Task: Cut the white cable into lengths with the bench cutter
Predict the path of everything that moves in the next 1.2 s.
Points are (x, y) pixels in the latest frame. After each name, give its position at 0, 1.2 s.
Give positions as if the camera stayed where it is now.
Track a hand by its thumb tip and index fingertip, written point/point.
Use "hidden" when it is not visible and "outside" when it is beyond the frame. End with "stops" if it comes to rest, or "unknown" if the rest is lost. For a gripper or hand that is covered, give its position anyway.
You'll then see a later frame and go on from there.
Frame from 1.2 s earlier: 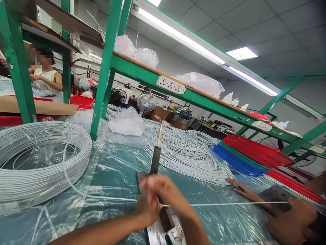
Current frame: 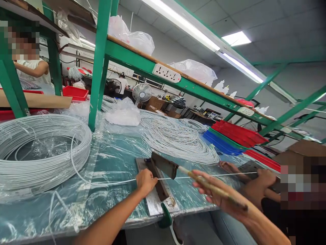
white cable: (145, 180) (140, 190)
left hand: (155, 178)/(153, 181) (158, 179)/(154, 189)

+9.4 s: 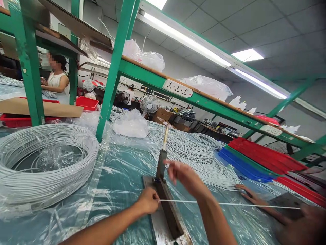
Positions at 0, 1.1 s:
bench cutter lever with blade: (164, 149) (206, 211)
left hand: (158, 204)/(160, 207) (160, 198)/(156, 200)

